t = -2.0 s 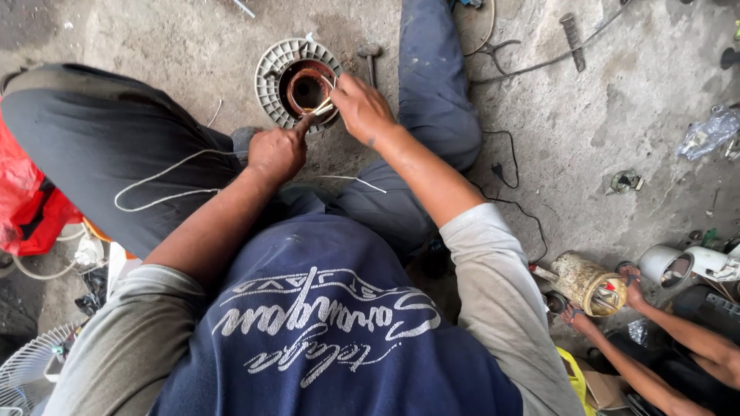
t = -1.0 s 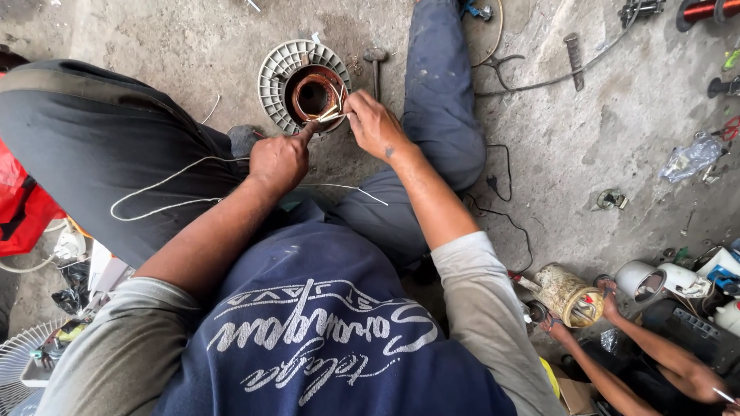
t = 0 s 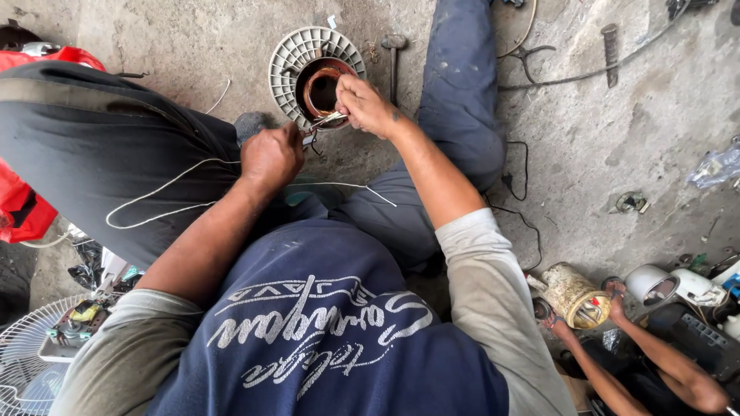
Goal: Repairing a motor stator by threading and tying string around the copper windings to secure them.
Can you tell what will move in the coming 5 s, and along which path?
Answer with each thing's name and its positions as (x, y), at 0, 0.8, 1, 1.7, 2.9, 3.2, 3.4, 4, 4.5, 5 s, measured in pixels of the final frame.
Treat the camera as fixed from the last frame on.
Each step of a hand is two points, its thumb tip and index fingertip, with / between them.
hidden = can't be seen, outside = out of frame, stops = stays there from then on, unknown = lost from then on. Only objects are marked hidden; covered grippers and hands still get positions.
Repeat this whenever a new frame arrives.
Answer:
motor stator with copper windings in ribbed housing: (318, 79) (315, 79) (315, 83) (320, 89) (316, 75) (321, 75) (323, 84) (330, 93) stops
white string: (143, 196) (154, 179) (155, 183) (150, 185) (155, 198) (151, 198) (145, 194) (277, 198) stops
left hand: (297, 140)/(292, 146) (309, 123)/(306, 131) (314, 122)/(307, 130) (314, 159)/(311, 157) (319, 149)/(331, 130) (319, 150)/(328, 135) (320, 168)/(323, 129) (302, 124)/(300, 111) (322, 96)/(345, 54) (320, 93)/(312, 62)
right hand: (343, 98)/(342, 108) (343, 119)/(336, 114) (342, 119)/(337, 117) (341, 117)/(337, 114) (332, 109)/(331, 107) (336, 102)/(336, 100) (373, 77)/(362, 68) (328, 150)/(341, 133) (329, 151)/(339, 133) (330, 126)/(359, 111)

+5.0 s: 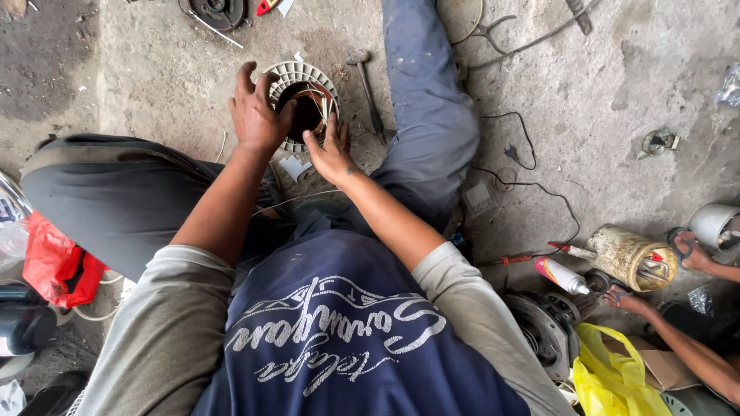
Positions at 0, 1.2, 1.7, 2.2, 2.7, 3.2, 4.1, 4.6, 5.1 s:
motor stator with copper windings in ribbed housing: (299, 106) (298, 109) (320, 112) (306, 121) (312, 104) (300, 104) stops
left hand: (290, 106)/(273, 80) (295, 99)/(305, 89) (316, 100)/(319, 88) (303, 101)/(296, 95) (307, 131)/(307, 90) (290, 108)/(292, 85) (300, 102)/(299, 92) (299, 101)/(299, 93) (306, 103)/(307, 91)
right hand: (307, 134)/(333, 114) (311, 144)/(324, 110) (305, 141)/(318, 106) (302, 142)/(313, 111) (312, 131)/(314, 106) (320, 126)/(324, 101) (319, 125)/(323, 102) (320, 122)/(322, 98) (323, 117)/(326, 101)

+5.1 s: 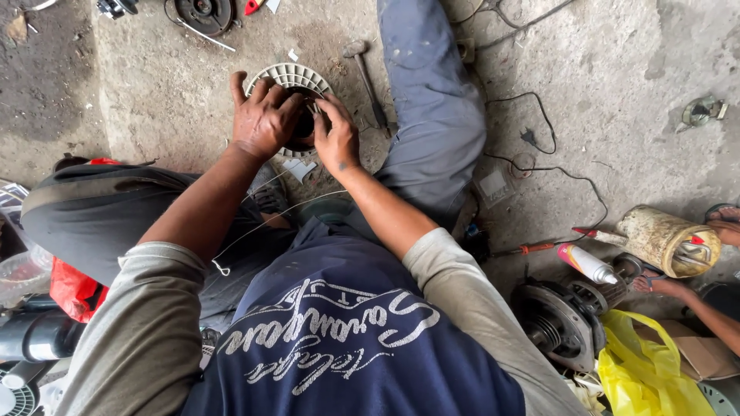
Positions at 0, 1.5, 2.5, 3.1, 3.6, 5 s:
white string: (239, 238) (239, 238) (239, 238) (239, 238) (262, 223) (315, 195)
left hand: (298, 104)/(298, 92) (288, 121)/(293, 97) (320, 145)/(315, 116) (314, 147)/(316, 118) (298, 129)/(299, 120) (268, 172)/(253, 160)
right hand: (316, 118)/(318, 101) (316, 117)/(315, 95) (318, 144)/(328, 114) (323, 141)/(322, 116) (325, 152)/(324, 128) (405, 157)/(405, 146)

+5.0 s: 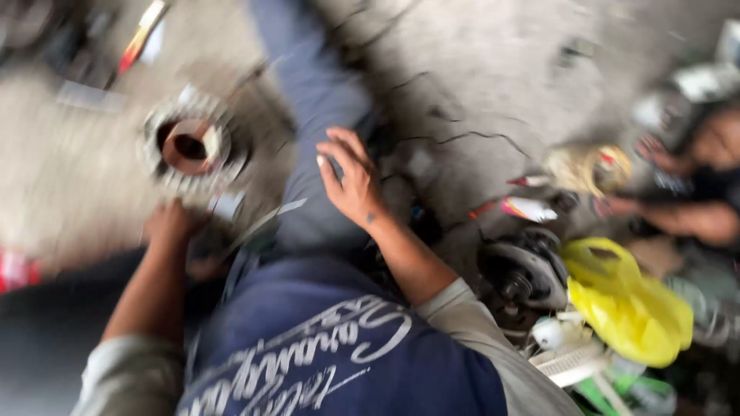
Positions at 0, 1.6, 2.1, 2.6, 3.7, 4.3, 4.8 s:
white string: (257, 225) (188, 274) (57, 406) outside outside outside outside
left hand: (198, 213)/(179, 205) (166, 306)/(195, 290) unknown
right hand: (321, 159)/(318, 149) (259, 269)/(226, 242) (312, 225)/(310, 230) (368, 189)/(357, 178) (252, 228)/(242, 228) (253, 161)/(248, 159) (250, 148)/(250, 150)

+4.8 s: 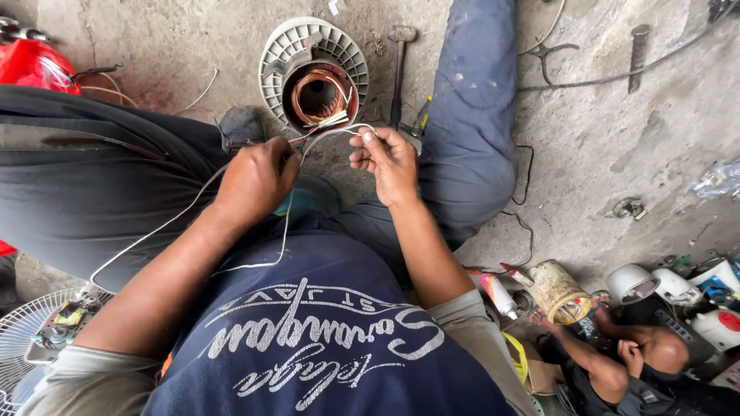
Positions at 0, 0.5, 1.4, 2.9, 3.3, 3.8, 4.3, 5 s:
motor stator with copper windings in ribbed housing: (314, 79) (314, 79) (314, 79) (314, 79) (314, 79) (314, 79) (292, 93) (298, 65)
white string: (237, 267) (155, 225) (155, 233) (367, 144) (434, 217) (424, 184) (363, 132) (429, 186)
left hand: (299, 161)/(287, 162) (295, 146)/(284, 142) (307, 167)/(305, 164) (304, 193)/(289, 191) (299, 190)/(281, 157) (300, 172)/(300, 160) (306, 142)/(298, 141) (311, 166)/(307, 156)
right hand: (368, 134)/(363, 132) (344, 143)/(336, 136) (327, 147)/(323, 142) (505, 126)/(503, 116) (598, 293)/(621, 278) (331, 115)/(325, 120) (423, 134)/(398, 152) (345, 122)/(334, 135)

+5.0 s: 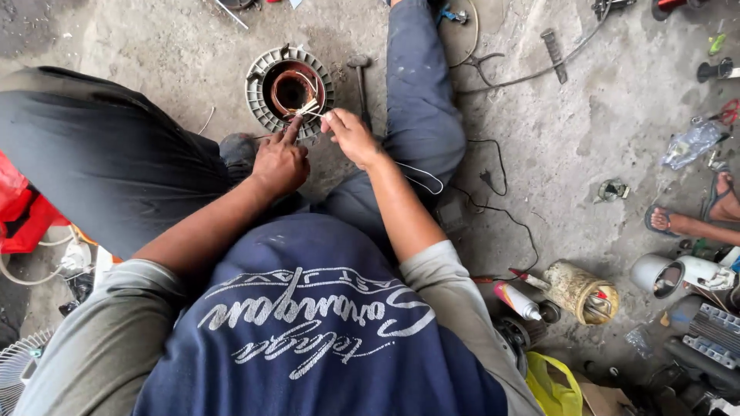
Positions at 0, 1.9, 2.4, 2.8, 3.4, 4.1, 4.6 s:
motor stator with copper windings in ribbed housing: (290, 92) (293, 110) (289, 94) (290, 96) (291, 103) stops
white string: (412, 170) (351, 100) (355, 84) (358, 82) (369, 105) (355, 106) (351, 138)
left hand: (305, 166)/(302, 162) (289, 122)/(285, 107) (289, 101)/(276, 96) (291, 108)/(283, 96) (263, 79)/(251, 78) (283, 111)/(281, 128) (286, 116)/(289, 116)
right hand: (328, 117)/(321, 132) (395, 50)/(383, 57) (405, 45)/(391, 49) (401, 46)/(388, 49) (411, 72)/(396, 76) (395, 67)/(381, 76) (374, 98)/(369, 118)

